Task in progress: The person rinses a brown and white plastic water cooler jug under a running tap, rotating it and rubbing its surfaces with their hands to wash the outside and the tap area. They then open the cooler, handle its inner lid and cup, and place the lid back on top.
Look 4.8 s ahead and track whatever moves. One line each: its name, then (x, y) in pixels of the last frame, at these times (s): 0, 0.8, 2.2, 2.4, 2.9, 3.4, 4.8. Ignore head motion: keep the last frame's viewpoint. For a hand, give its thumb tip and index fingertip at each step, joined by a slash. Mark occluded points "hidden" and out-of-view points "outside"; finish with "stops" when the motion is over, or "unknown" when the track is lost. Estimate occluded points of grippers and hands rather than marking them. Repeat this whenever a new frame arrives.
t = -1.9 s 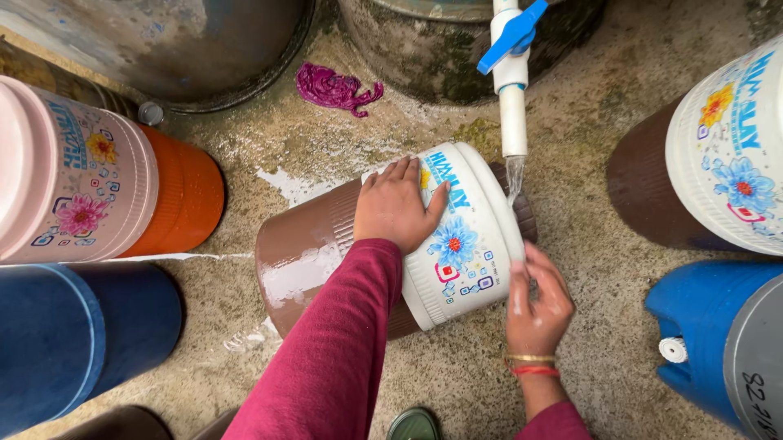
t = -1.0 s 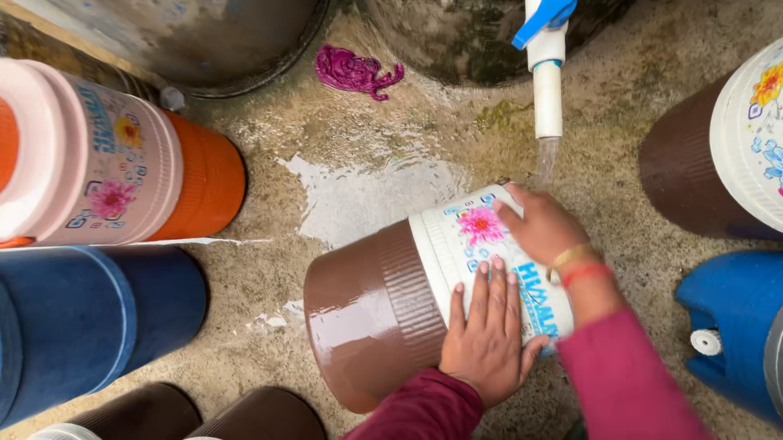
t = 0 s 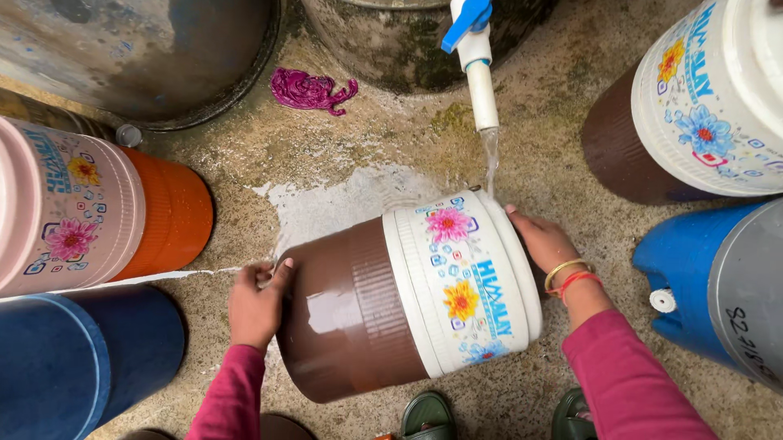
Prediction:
brown and white water cooler jug: (406, 295) (371, 265) (408, 264) (404, 264) (403, 260) (419, 288) (408, 273)
left hand: (289, 263)/(265, 266) (254, 308)/(262, 316) (472, 223)/(420, 175) (479, 227)/(429, 174) (463, 227)/(436, 175) (498, 310)/(465, 232) (474, 255)/(417, 196)
right hand: (512, 211)/(511, 224) (493, 210)/(491, 204) (537, 221)/(556, 211) (536, 243)/(537, 245) (484, 245)/(493, 223) (442, 188)/(447, 198) (452, 188)/(453, 165)

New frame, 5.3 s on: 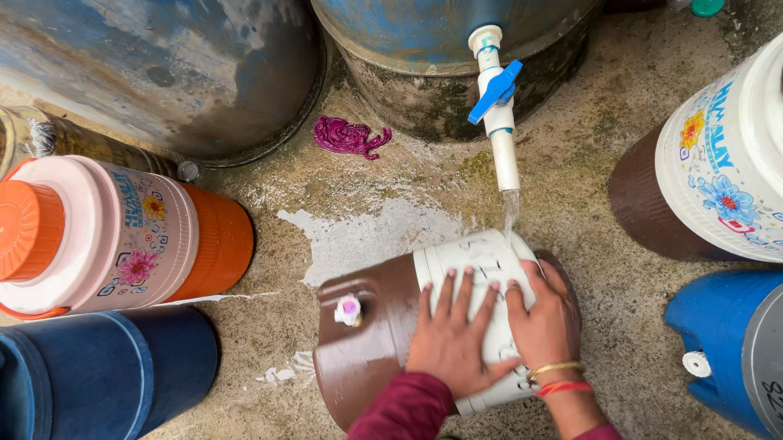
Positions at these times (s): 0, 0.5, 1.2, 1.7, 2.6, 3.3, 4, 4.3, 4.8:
brown and white water cooler jug: (440, 328) (447, 346) (440, 330) (431, 317) (449, 342) (451, 344) (431, 317) (431, 326) (448, 337)
left hand: (520, 361)/(491, 278) (532, 403)/(504, 324) (520, 354)/(487, 277) (503, 314)/(463, 245) (534, 398)/(508, 322) (538, 403)/(510, 326) (499, 345)/(485, 266) (504, 324)/(448, 264) (498, 357)/(447, 300)
right hand: (510, 285)/(523, 264) (465, 249)/(468, 264) (504, 266)/(519, 257) (516, 291)/(532, 289) (478, 232)/(503, 239) (505, 254)/(515, 254) (510, 302)/(529, 281) (487, 274)/(500, 252) (489, 234)/(487, 250)

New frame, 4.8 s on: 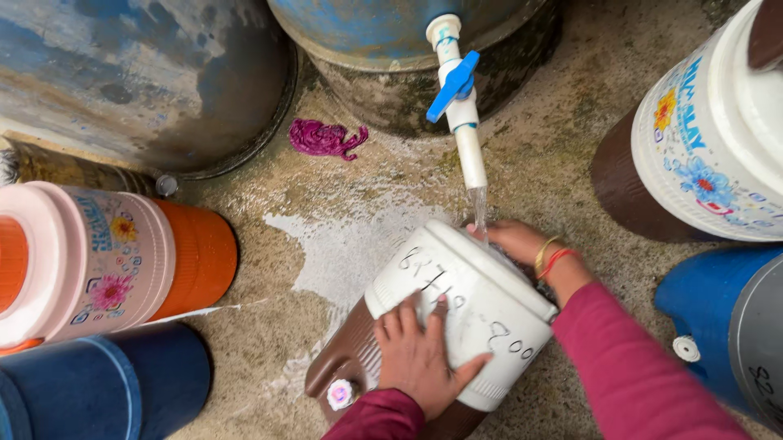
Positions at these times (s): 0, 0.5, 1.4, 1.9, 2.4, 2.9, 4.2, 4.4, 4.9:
brown and white water cooler jug: (434, 336) (404, 354) (408, 363) (412, 367) (409, 359) (410, 365) (402, 357) (404, 345) (384, 326)
left hand: (484, 355)/(431, 300) (453, 325)/(399, 273) (481, 327)/(419, 276) (499, 340)/(433, 287) (482, 324)/(419, 276) (490, 331)/(425, 279) (463, 306)/(407, 255) (472, 297)/(428, 241) (468, 277)/(418, 233)
right hand: (471, 228)/(472, 244) (463, 260)/(452, 247) (480, 255)/(462, 285) (434, 245)/(438, 250) (498, 264)/(488, 274) (470, 243)/(456, 258) (508, 260)/(480, 276) (524, 272)/(501, 280) (471, 238)/(473, 257)

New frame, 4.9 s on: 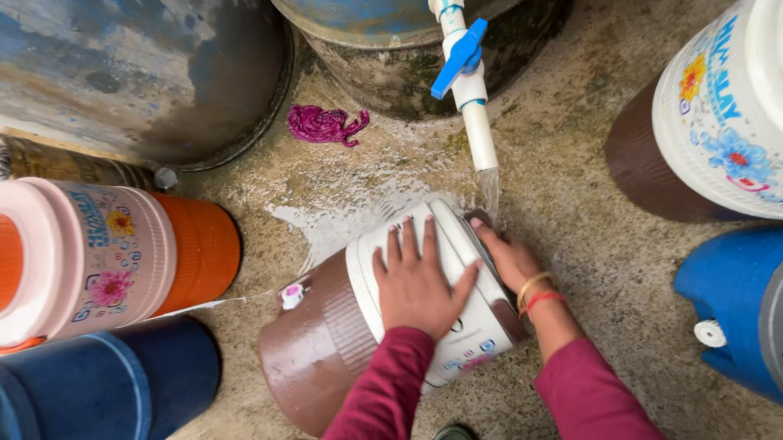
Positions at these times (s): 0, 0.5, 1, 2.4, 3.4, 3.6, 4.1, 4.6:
brown and white water cooler jug: (391, 315) (386, 312) (396, 329) (408, 339) (395, 328) (390, 324) (377, 308) (413, 335)
left hand: (477, 264)/(424, 219) (460, 252)/(414, 211) (490, 297)/(440, 248) (504, 321)/(461, 274) (465, 287)/(443, 248) (459, 281)/(438, 241) (448, 254)/(423, 218) (501, 318)/(466, 280)
right hand: (479, 223)/(482, 242) (506, 280)/(505, 254) (469, 225)/(461, 218) (459, 220)/(456, 232) (416, 209)/(427, 207) (446, 223)/(446, 216) (473, 272)/(467, 245) (428, 220)/(435, 235)

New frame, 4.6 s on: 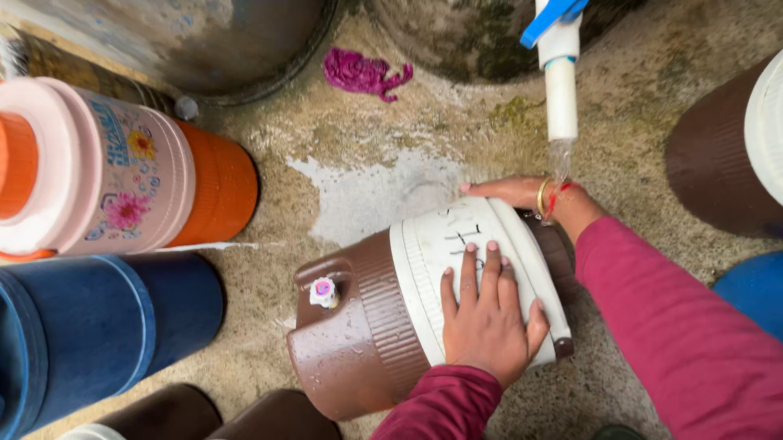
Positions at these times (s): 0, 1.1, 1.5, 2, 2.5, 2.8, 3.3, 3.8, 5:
brown and white water cooler jug: (431, 306) (418, 273) (403, 247) (395, 234) (439, 152) (437, 164) (449, 150) (448, 152) (414, 231)
left hand: (532, 302)/(499, 258) (516, 223)/(472, 188) (480, 148)/(453, 158) (479, 170)/(448, 145) (536, 237)/(536, 175) (525, 247)/(536, 192) (561, 194)/(558, 148) (568, 175)/(544, 134) (469, 176)/(408, 138)
right hand: (462, 190)/(464, 208) (574, 247)/(549, 240) (542, 284)/(540, 276) (518, 275)/(533, 276) (606, 231)/(579, 253) (613, 222)/(589, 252) (597, 209)/(619, 201) (506, 273)/(539, 247) (534, 209)/(506, 205)

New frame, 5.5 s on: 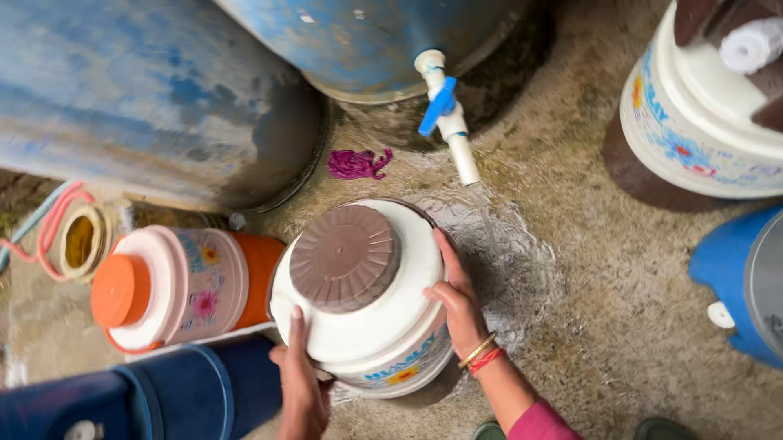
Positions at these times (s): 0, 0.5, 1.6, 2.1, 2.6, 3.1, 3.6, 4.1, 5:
brown and white water cooler jug: (365, 299) (431, 298) (445, 305) (451, 298) (438, 315) stops
left hand: (300, 310)/(308, 326) (421, 282)/(371, 248) (457, 292)/(406, 248) (459, 291)/(407, 248) (461, 294)/(408, 250) (459, 299)/(409, 257) (460, 289)/(409, 248) (460, 293)/(410, 251) (460, 296)/(409, 254)
right hand: (433, 289)/(434, 233) (510, 263)/(506, 223) (531, 305)/(531, 261) (559, 304)/(568, 272) (533, 170)/(520, 176) (486, 164)/(494, 167) (501, 211)/(502, 205) (548, 269)/(562, 247) (492, 167)/(486, 173)

